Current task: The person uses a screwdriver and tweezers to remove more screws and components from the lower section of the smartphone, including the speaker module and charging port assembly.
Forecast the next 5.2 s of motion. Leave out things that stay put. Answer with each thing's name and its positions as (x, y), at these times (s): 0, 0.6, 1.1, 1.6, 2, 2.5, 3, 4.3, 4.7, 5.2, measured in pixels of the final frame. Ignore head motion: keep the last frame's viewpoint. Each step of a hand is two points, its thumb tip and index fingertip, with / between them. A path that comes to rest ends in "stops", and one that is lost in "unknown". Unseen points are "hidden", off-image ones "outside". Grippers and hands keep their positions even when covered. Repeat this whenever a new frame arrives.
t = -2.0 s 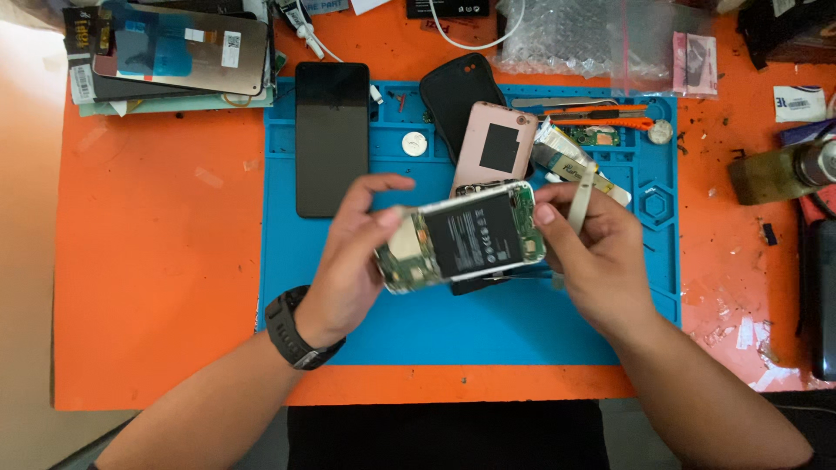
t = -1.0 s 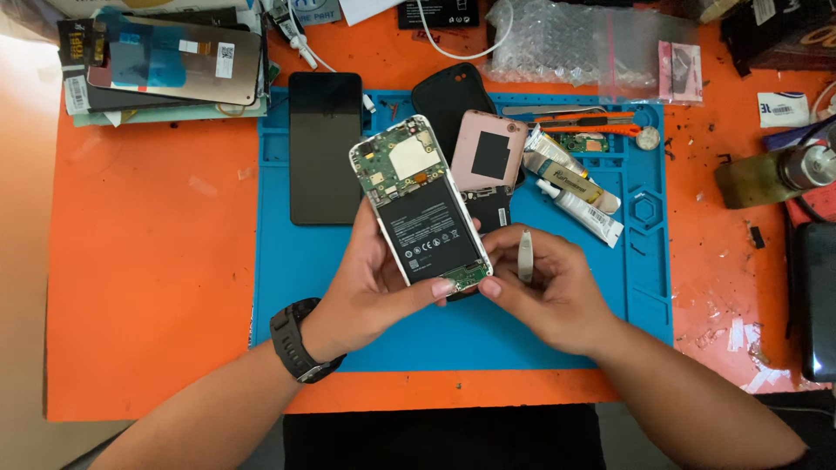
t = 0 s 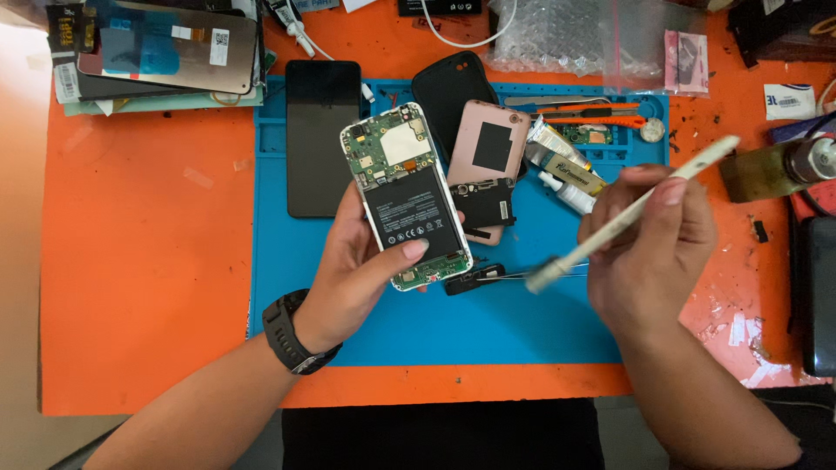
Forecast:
opened white smartphone with exposed battery: (405, 197) (399, 196) (404, 199) (423, 221) (427, 231) (428, 230) (436, 246) (447, 263) (443, 255) (437, 233)
white cleaning brush with dark bristles: (630, 215) (697, 175) (624, 176) (624, 196) stops
left hand: (419, 246)/(404, 165) (412, 239)/(395, 159) (416, 244)/(399, 164) (423, 258)/(420, 187) (424, 265)/(426, 193) (427, 265)/(425, 190) (413, 274)/(435, 200) (374, 291)/(438, 233) (405, 287)/(438, 214) (403, 267)/(431, 198)
right hand: (673, 184)/(620, 183) (712, 179)/(736, 193) (633, 209)/(634, 199) (486, 265)/(479, 228) (484, 280)/(482, 253) (486, 280)/(484, 268) (499, 309)/(495, 290) (529, 347)/(512, 315) (520, 339)/(509, 303) (505, 324)/(504, 268)

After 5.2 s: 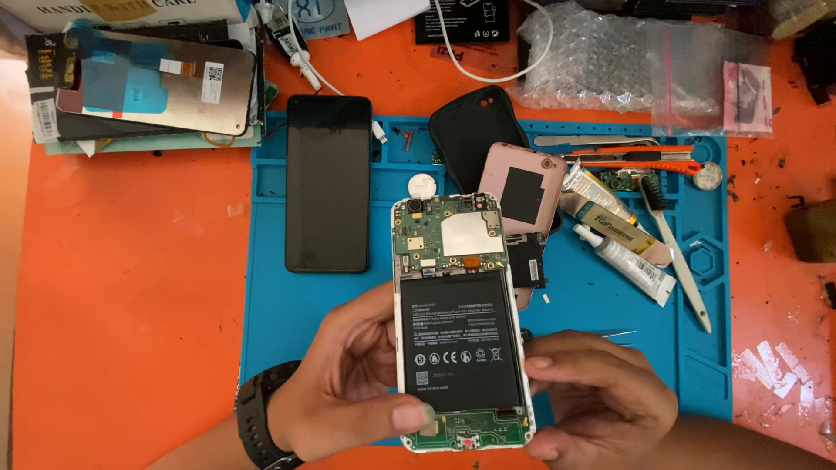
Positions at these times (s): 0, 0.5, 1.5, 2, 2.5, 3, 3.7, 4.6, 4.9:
opened white smartphone with exposed battery: (460, 321) (461, 317) (438, 268) (440, 257) (425, 244) (433, 270) (498, 292) (505, 451) (504, 438)
left hand: (419, 399)/(453, 278) (425, 384)/(453, 264) (421, 301)/(440, 234) (436, 299)/(428, 225) (427, 291)/(408, 218) (451, 320)/(409, 223) (462, 336)/(449, 256) (458, 459)/(461, 417) (453, 442)/(463, 404)
right hand: (544, 440)/(540, 360) (526, 428)/(537, 358) (494, 303)/(490, 242) (488, 290)/(479, 255) (479, 309)/(476, 263) (471, 326)/(472, 272) (577, 276)/(547, 244) (549, 461)/(531, 388) (543, 443)/(526, 379)

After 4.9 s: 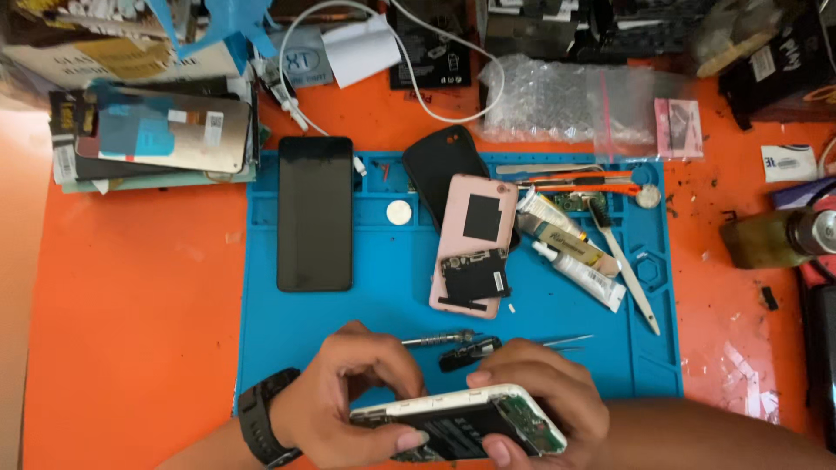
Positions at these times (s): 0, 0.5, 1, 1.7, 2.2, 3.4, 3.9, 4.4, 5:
opened white smartphone with exposed battery: (457, 424) (456, 430) (440, 371) (433, 352) (434, 347) (445, 383) stops
left hand: (413, 428)/(424, 397) (413, 432)/(427, 403) (419, 381)/(418, 356) (401, 369)/(398, 337) (405, 361)/(400, 335) (407, 387)/(415, 361) (409, 391)/(414, 362) stops
right hand: (489, 426)/(479, 375) (485, 440)/(476, 383) (507, 332)/(463, 323) (563, 271)/(538, 289) (476, 357)/(508, 298) (469, 410)/(519, 342) stops

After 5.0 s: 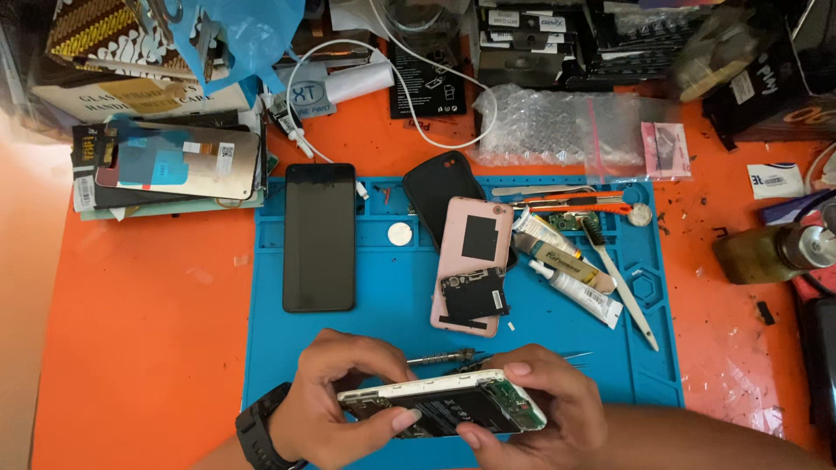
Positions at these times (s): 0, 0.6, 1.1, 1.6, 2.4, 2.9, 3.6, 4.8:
opened white smartphone with exposed battery: (443, 403) (442, 406) (441, 405) (441, 407) (439, 403) (440, 408) (440, 406) (439, 381)
left hand: (407, 410)/(411, 379) (409, 409)/(411, 386) (408, 410)/(414, 388) (407, 408)/(412, 384) (403, 410)/(407, 381) (408, 410)/(413, 389) (405, 410)/(410, 384) (417, 393)/(420, 366)
right hand: (467, 427)/(516, 362) (465, 429)/(513, 364) (466, 429)/(512, 363) (466, 427)/(515, 364) (467, 429)/(514, 359) (466, 433)/(514, 367) (466, 427)/(514, 363) (496, 367)/(464, 342)

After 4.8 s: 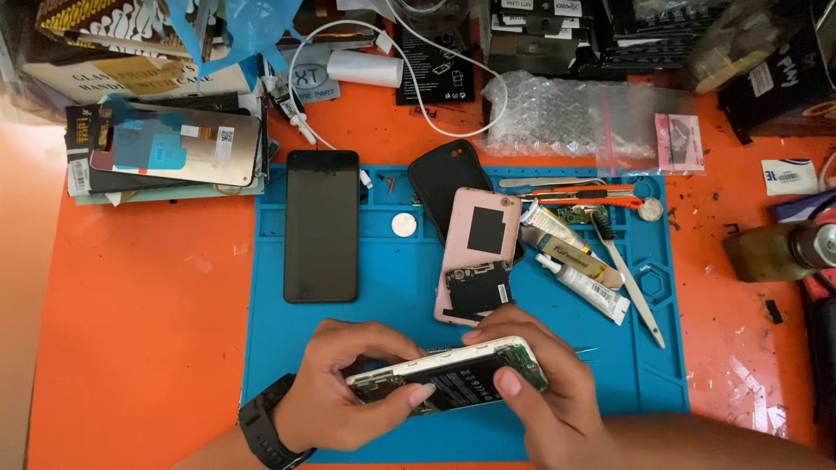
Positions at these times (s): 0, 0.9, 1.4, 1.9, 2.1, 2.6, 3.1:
opened white smartphone with exposed battery: (447, 376) (445, 382) (449, 418) (447, 402) (429, 361) stops
left hand: (425, 388)/(428, 361) (425, 392)/(428, 368) (419, 417)/(426, 387) (425, 402)/(430, 376) (416, 364)/(420, 340) stops
right hand: (505, 364)/(473, 337) (494, 380)/(471, 343) (489, 449)/(483, 382) (496, 427)/(482, 374) (505, 344)/(470, 325) (502, 339)/(474, 316) (503, 334)/(477, 315)

